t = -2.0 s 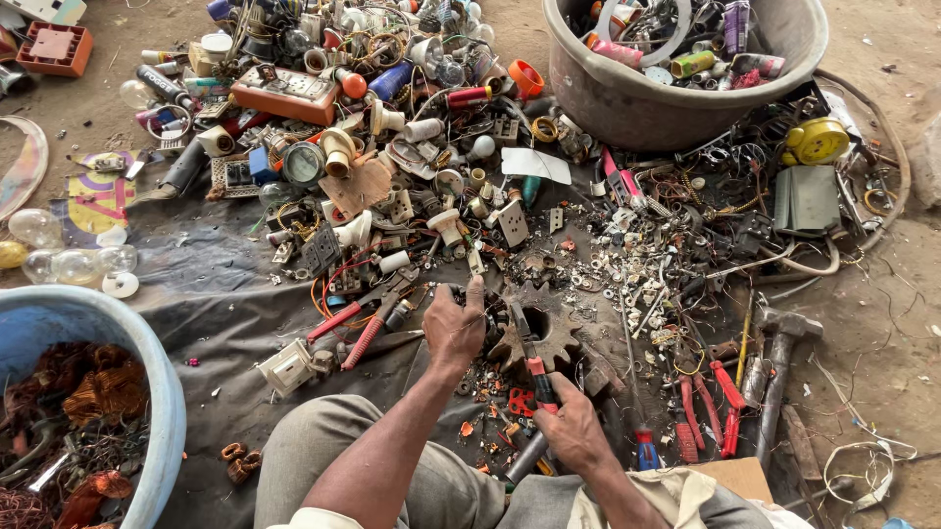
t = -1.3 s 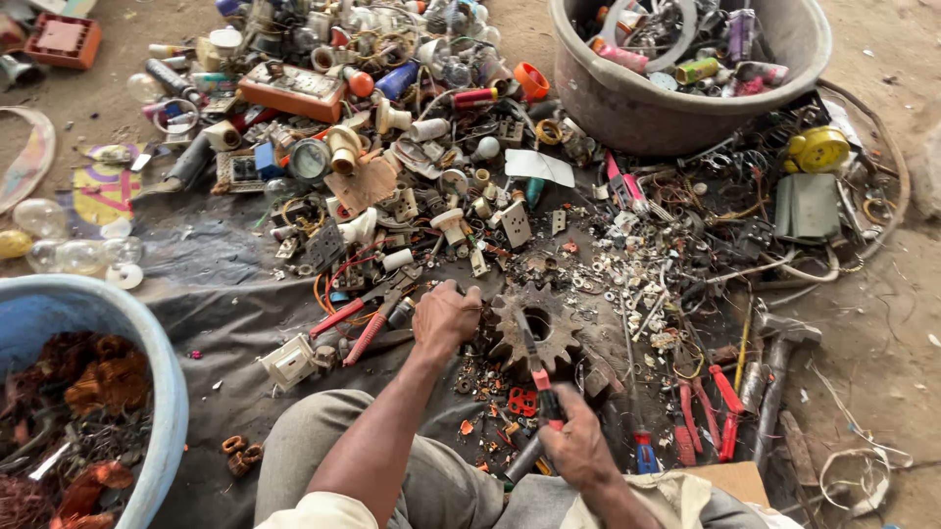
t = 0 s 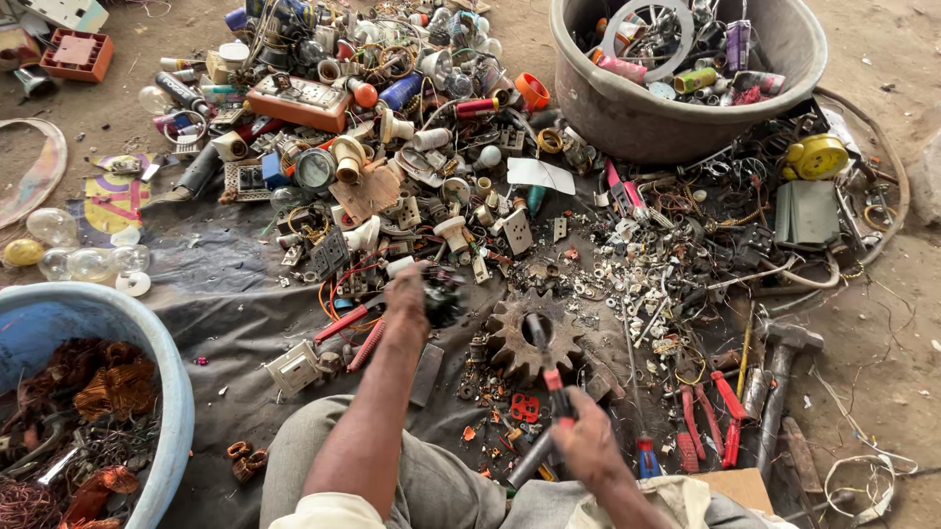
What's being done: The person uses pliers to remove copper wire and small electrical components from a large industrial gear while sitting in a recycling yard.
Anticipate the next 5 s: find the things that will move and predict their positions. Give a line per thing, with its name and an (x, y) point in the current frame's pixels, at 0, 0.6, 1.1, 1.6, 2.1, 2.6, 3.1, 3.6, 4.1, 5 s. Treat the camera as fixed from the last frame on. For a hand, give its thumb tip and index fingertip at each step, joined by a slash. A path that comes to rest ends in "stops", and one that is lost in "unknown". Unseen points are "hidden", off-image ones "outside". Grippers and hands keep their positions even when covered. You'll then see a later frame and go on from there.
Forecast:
red and black long-nose pliers: (553, 379) (514, 420) (502, 421) (525, 420) (525, 385) (525, 388) (522, 380) (524, 381) (548, 401) (547, 405)
black electrical component with copper wire: (440, 295) (419, 290) (426, 292) (444, 303) (460, 301) (464, 301) (469, 312) (474, 308) (471, 333) (468, 341)
left hand: (418, 271)/(427, 269) (403, 268)/(407, 283) (417, 261)/(409, 273) (427, 264)/(432, 268) (457, 277)/(455, 289) (461, 277)/(458, 289) (458, 286)/(461, 304) (469, 287)/(469, 302) (492, 300)/(491, 313) (491, 303)/(496, 314)
right hand: (561, 428)/(563, 422) (525, 466)/(514, 433) (522, 474)/(506, 434) (554, 468)/(534, 449) (554, 436)/(517, 385) (549, 442)/(520, 394) (527, 420)/(507, 384) (531, 421)/(530, 412) (574, 443)/(552, 424) (577, 450)/(548, 434)

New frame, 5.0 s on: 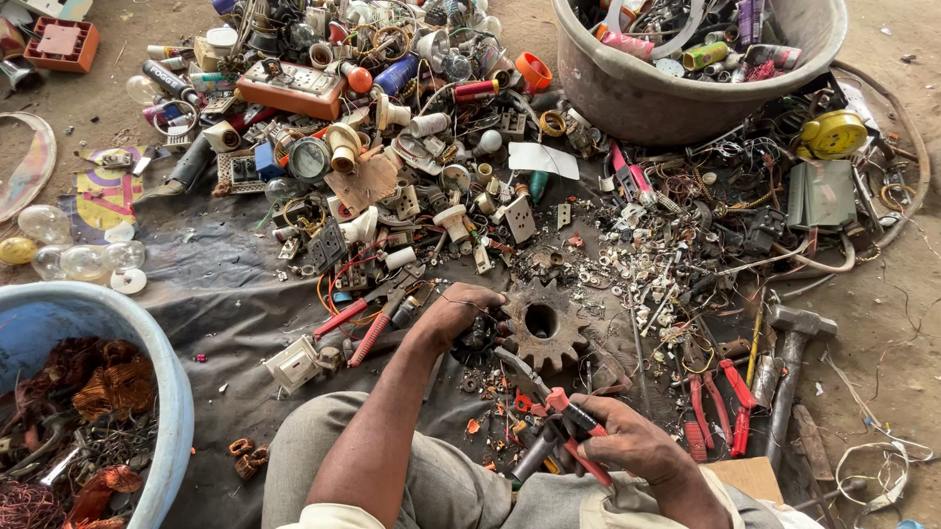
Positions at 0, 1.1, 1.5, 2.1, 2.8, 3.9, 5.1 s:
red and black long-nose pliers: (556, 403) (533, 418) (533, 420) (541, 417) (543, 391) (487, 471) (544, 433)
black electrical component with copper wire: (475, 335) (492, 330) (487, 332) (474, 346) (467, 318) (381, 263) (470, 297)
left hand: (499, 296)/(504, 308) (509, 325)/(494, 316) (498, 320)/(490, 313) (496, 327)/(494, 326) (460, 277)/(471, 283) (362, 229)/(379, 225) (475, 278)/(473, 281)
right hand: (586, 449)/(557, 432) (553, 461)/(540, 422) (553, 461)/(546, 413) (581, 468)/(533, 431) (558, 434)/(541, 400) (521, 467)/(504, 432) (555, 491)/(531, 450)

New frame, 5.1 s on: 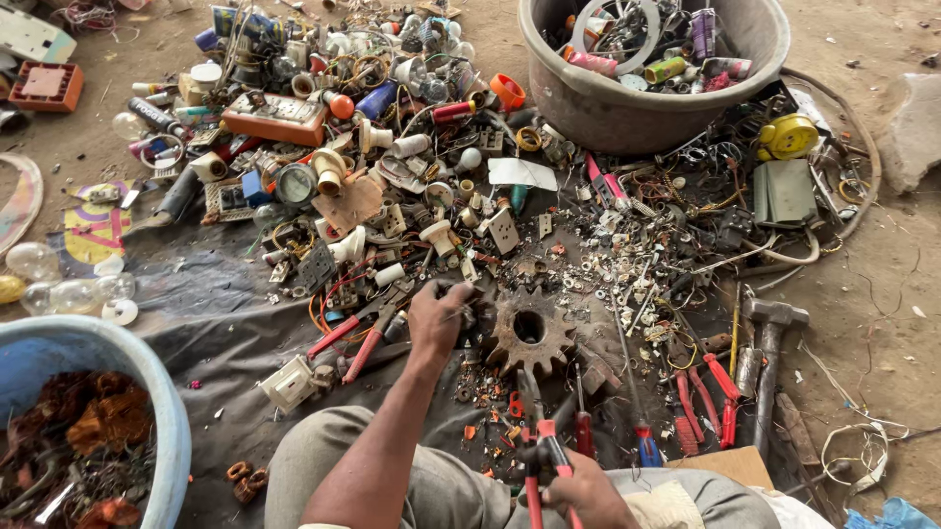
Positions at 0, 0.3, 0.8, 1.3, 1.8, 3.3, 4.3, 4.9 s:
red and black long-nose pliers: (541, 433) (557, 418) (576, 412) (563, 413) (579, 403) (565, 404) (584, 394) (579, 396)
black electrical component with copper wire: (462, 306) (467, 310) (482, 344) (488, 365) (495, 371) (507, 394) (496, 386) (500, 387)
left hand: (465, 286)/(463, 290) (485, 303)/(468, 292) (505, 343)/(489, 315) (479, 331)/(480, 340) (490, 324)/(508, 341) (510, 361)/(520, 372) (492, 346)/(511, 356) (491, 352)/(509, 362)
right hand: (556, 489)/(529, 451) (551, 457)/(551, 416) (574, 449)/(581, 397) (563, 458)/(562, 406) (575, 442)/(587, 398) (584, 422)/(569, 406) (607, 412)/(590, 391) (619, 416)/(594, 396)

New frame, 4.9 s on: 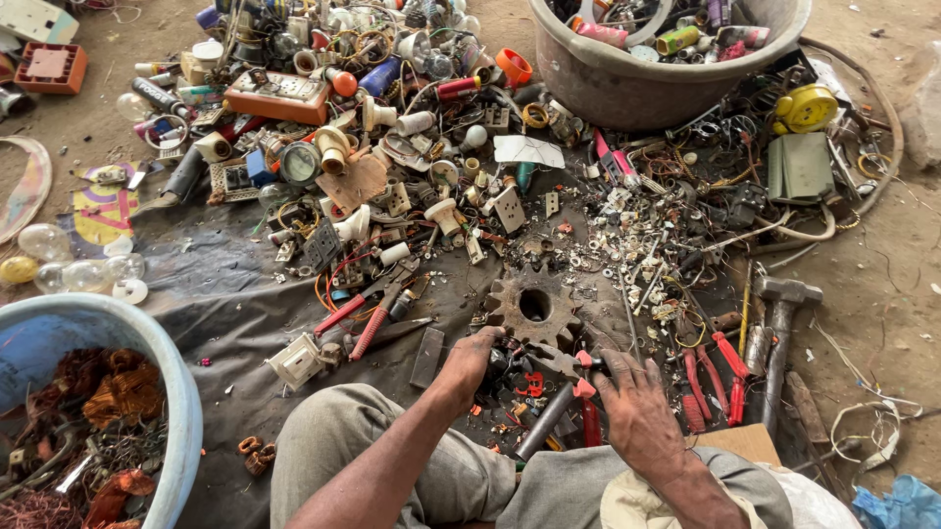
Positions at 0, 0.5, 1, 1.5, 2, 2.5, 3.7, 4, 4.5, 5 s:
red and black long-nose pliers: (582, 373) (571, 377) (573, 367) (570, 370) (567, 370) (566, 376) (567, 373) (561, 377) (565, 375) (560, 394)
black electrical component with copper wire: (503, 363) (516, 382) (477, 334) (483, 337) (484, 338) (488, 343) (488, 335) (476, 334) stops
left hand: (495, 327)/(512, 338) (527, 346)/(536, 364) (484, 299)/(465, 332) (504, 312)/(469, 329) (507, 321)/(467, 329) (495, 320)/(478, 335) (506, 322)/(473, 330) (478, 308)/(470, 324) (468, 298)/(466, 320) (470, 292)/(505, 307)
right hand: (622, 392)/(597, 373) (597, 395)/(588, 383) (601, 393)/(584, 366) (605, 396)/(583, 371) (596, 391)/(579, 371) (594, 403)/(588, 392) (595, 388)/(595, 384) (585, 402)/(580, 393) (584, 421)/(561, 401) (586, 447)/(548, 413)

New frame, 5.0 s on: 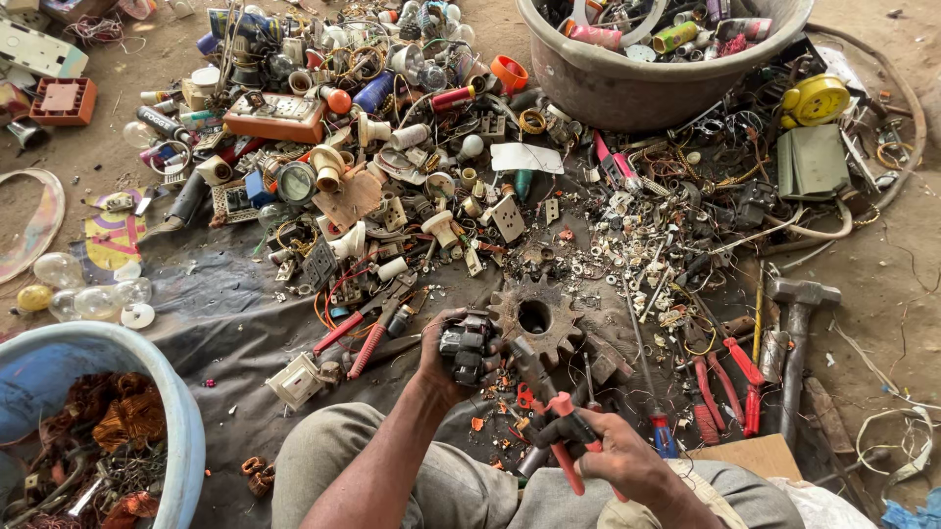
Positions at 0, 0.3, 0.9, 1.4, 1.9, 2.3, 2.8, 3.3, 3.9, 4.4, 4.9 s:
red and black long-nose pliers: (557, 408) (551, 408) (545, 407) (552, 399) (554, 398) (552, 398) (532, 439) (551, 385) (548, 399) (565, 396) (557, 414)
black electrical component with copper wire: (466, 350) (463, 348) (460, 327) (464, 331) (463, 327) (468, 335) (460, 327) (462, 327) (476, 334) (497, 346) (504, 356)
left hand: (461, 306)/(497, 320) (453, 306)/(487, 322) (465, 313)/(455, 307) (438, 310)/(451, 309) (447, 315)/(447, 304) (452, 331)/(455, 306) (438, 317)/(449, 302) (460, 307)/(453, 312) (478, 318)/(466, 321) (491, 350)/(491, 336) (487, 346)/(493, 325)
right hand: (584, 465)/(545, 428) (581, 461)/(561, 451) (568, 454)/(549, 435) (572, 452)/(550, 427) (572, 452)/(552, 430) (573, 454)/(551, 430) (571, 480)/(555, 471) (560, 415)/(562, 376) (567, 437)/(559, 415) (572, 436)/(561, 420) (561, 481)/(557, 463)

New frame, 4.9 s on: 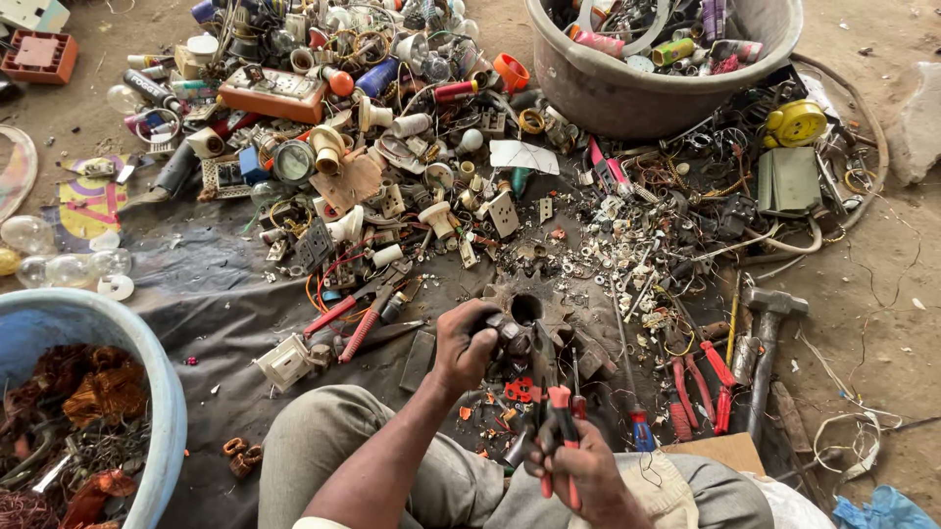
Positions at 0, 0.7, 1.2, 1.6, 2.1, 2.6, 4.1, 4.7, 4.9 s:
red and black long-nose pliers: (551, 400) (547, 415) (550, 427) (615, 472) (612, 389) (591, 403) (561, 374) (542, 395) (543, 411)
black electrical component with copper wire: (506, 341) (470, 315) (496, 317) (406, 256) (476, 320) (477, 319) (484, 327) (496, 328) (503, 338)
left hand: (491, 331)/(495, 312) (459, 295)/(460, 295) (480, 303)/(478, 308) (374, 231)/(385, 244) (461, 292)/(464, 302) (464, 292)/(467, 302) (492, 318)/(484, 322) (482, 323)/(495, 304) (486, 332)/(500, 309)
right hand: (554, 462)/(550, 446) (546, 479)/(531, 437) (543, 494)/(541, 483) (589, 496)/(588, 458) (599, 444)/(594, 416) (583, 457)/(565, 415) (578, 396)/(568, 392) (556, 458)/(540, 445) (541, 478)/(532, 458)

